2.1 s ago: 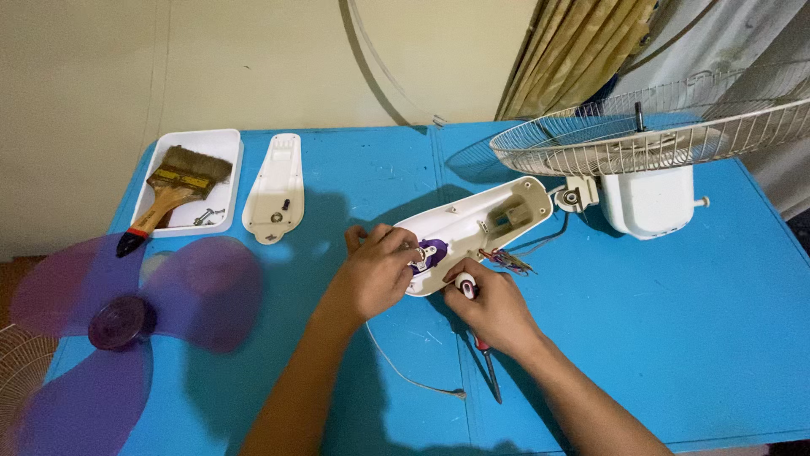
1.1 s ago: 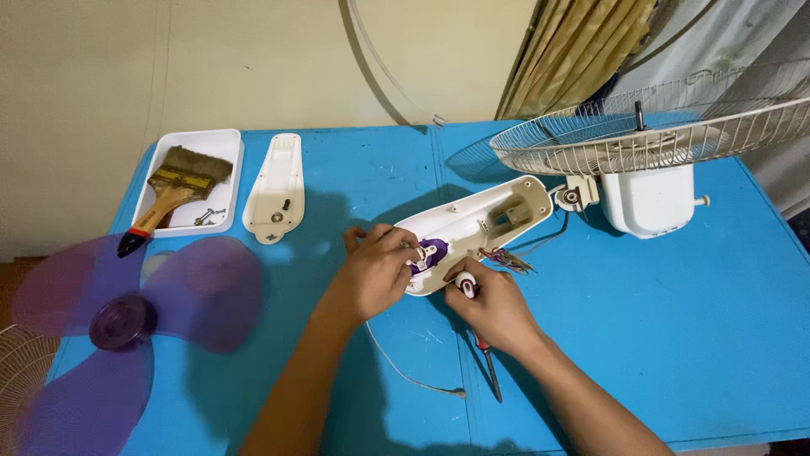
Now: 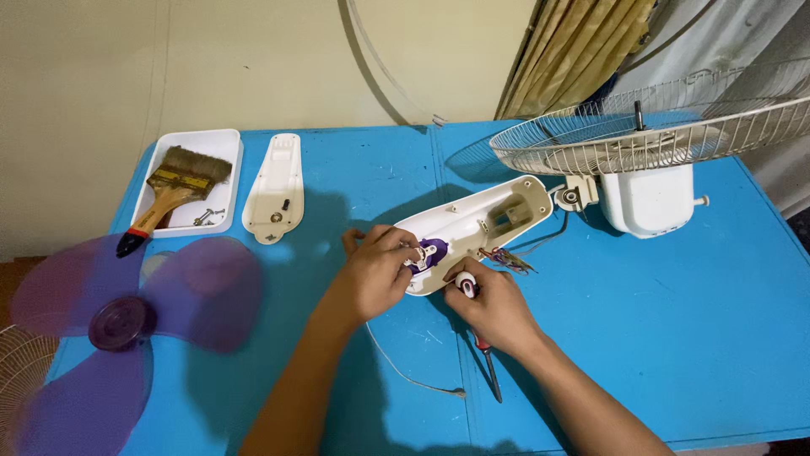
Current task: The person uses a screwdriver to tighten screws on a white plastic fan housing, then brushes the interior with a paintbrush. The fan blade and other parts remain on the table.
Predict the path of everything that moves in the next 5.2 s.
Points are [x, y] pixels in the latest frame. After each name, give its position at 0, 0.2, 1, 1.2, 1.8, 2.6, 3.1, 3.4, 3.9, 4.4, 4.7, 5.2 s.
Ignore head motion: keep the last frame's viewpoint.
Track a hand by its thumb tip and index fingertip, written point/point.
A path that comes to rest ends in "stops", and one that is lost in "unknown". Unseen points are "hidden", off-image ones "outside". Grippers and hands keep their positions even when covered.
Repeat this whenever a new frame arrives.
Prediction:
left hand: [407, 270]/[416, 261] [408, 271]/[416, 263] [408, 272]/[420, 257] [404, 274]/[418, 259] [408, 268]/[416, 252] [407, 272]/[412, 263] [421, 261]/[414, 263] [416, 254]/[411, 255] [320, 213]/[317, 209] [272, 211]/[269, 205] [278, 216]/[278, 212] [279, 217]/[280, 216]

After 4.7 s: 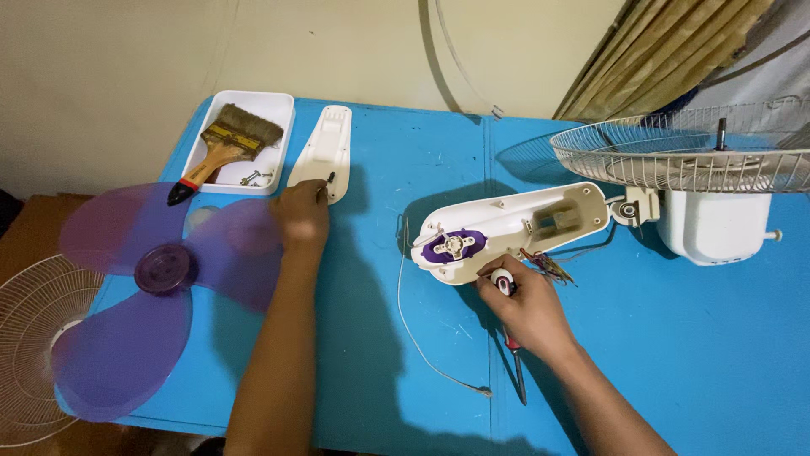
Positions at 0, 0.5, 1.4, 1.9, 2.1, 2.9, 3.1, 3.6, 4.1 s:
left hand: [322, 190]/[322, 186] [323, 191]/[323, 190] [435, 245]/[445, 230] [438, 238]/[446, 230] [439, 241]/[449, 228] [446, 248]/[455, 235] [446, 245]/[454, 233] [439, 240]/[447, 229] [441, 240]/[440, 234]
right hand: [478, 284]/[481, 274] [486, 288]/[486, 281] [487, 288]/[488, 281] [489, 287]/[492, 281] [494, 291]/[494, 287] [489, 298]/[491, 291] [491, 294]/[490, 286] [491, 284]/[493, 281] [494, 285]/[494, 281]

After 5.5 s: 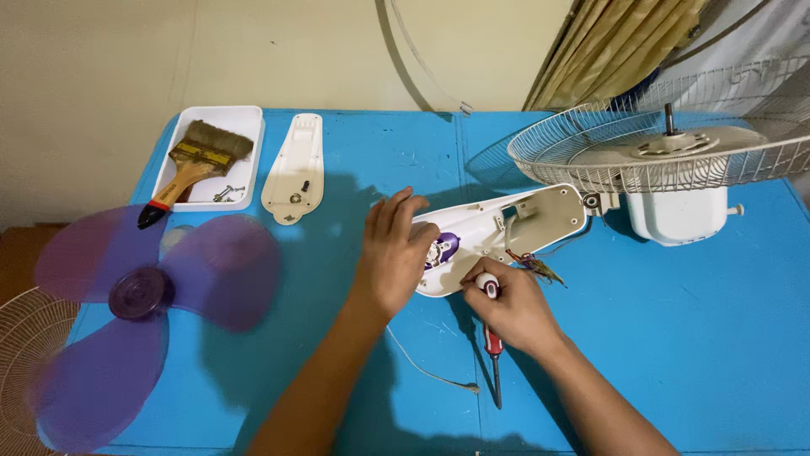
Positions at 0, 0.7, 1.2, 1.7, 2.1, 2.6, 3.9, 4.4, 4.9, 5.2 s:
left hand: [425, 237]/[429, 233] [406, 250]/[410, 242] [401, 251]/[409, 239] [419, 245]/[419, 244] [425, 245]/[428, 244] [417, 246]/[414, 242] [430, 256]/[433, 241] [434, 260]/[437, 244] [440, 261]/[433, 242] [448, 311]/[431, 234]

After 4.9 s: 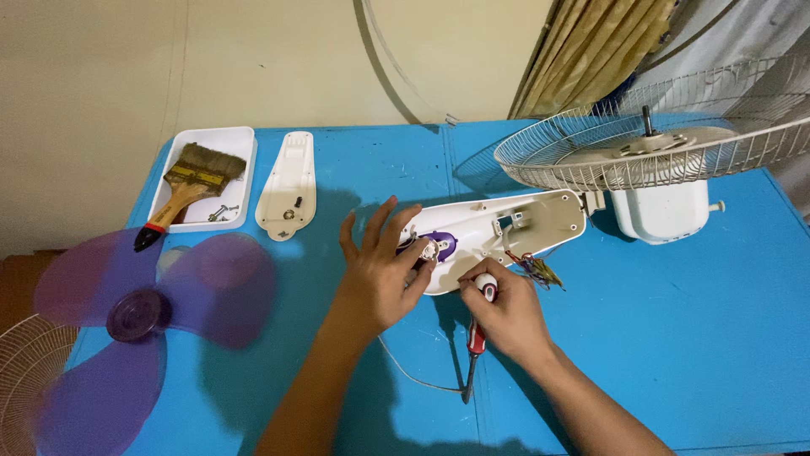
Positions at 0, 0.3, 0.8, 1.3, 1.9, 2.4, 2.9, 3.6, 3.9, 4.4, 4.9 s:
stars-and-stripes handled screwdriver: [477, 336] [478, 337] [480, 335] [569, 242] [548, 235] [540, 239] [545, 236] [546, 237] [544, 238] [527, 227] [518, 233]
left hand: [431, 267]/[424, 248] [441, 317]/[422, 241] [444, 304]/[428, 225] [447, 302]/[426, 214] [449, 307]/[428, 218] [448, 307]/[427, 218] [449, 307]/[428, 222] [448, 308]/[430, 222] [449, 307]/[432, 223] [450, 309]/[434, 226] [452, 312]/[427, 217]
right hand: [467, 288]/[464, 284] [466, 286]/[462, 283] [468, 285]/[468, 286] [625, 208]/[630, 214] [594, 202]/[601, 208] [582, 209]/[592, 210] [591, 207]/[599, 209] [590, 209]/[599, 213] [584, 212]/[594, 216] [549, 200]/[568, 200] [530, 213]/[555, 209]

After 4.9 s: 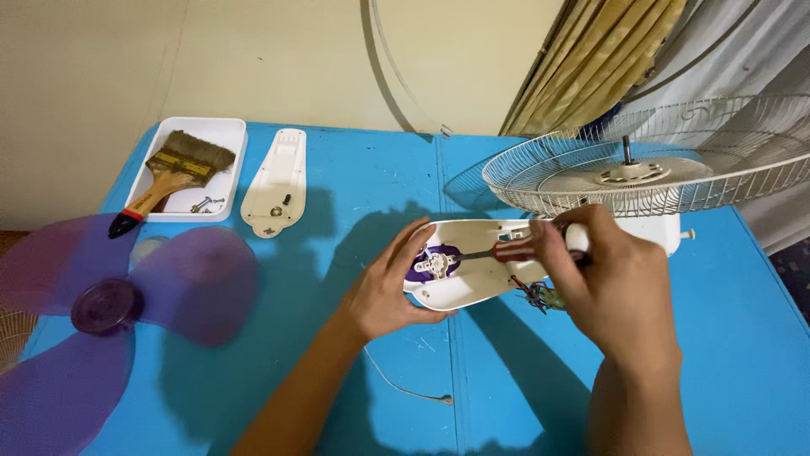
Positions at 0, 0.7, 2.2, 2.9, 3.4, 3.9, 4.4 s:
right hand: [537, 229]/[560, 226] [550, 238]/[573, 204] [556, 228]/[558, 202] [555, 237]/[564, 220] [555, 228]/[578, 207] [551, 237]/[576, 199] [540, 239]/[573, 202]

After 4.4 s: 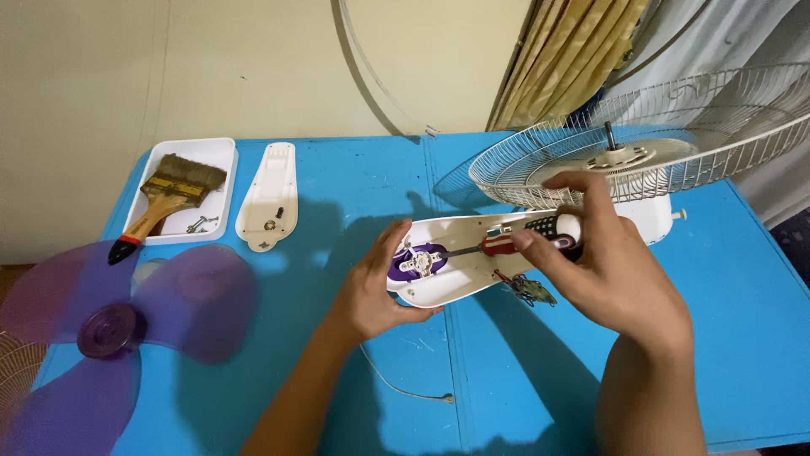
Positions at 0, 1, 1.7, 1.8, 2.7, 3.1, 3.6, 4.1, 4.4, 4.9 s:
right hand: [517, 227]/[549, 188] [527, 223]/[536, 182] [530, 222]/[552, 186] [524, 225]/[555, 171] [534, 228]/[545, 180] [544, 220]/[545, 191] [525, 240]/[556, 170] [520, 236]/[558, 174] [530, 213]/[547, 200] [530, 232]/[542, 170]

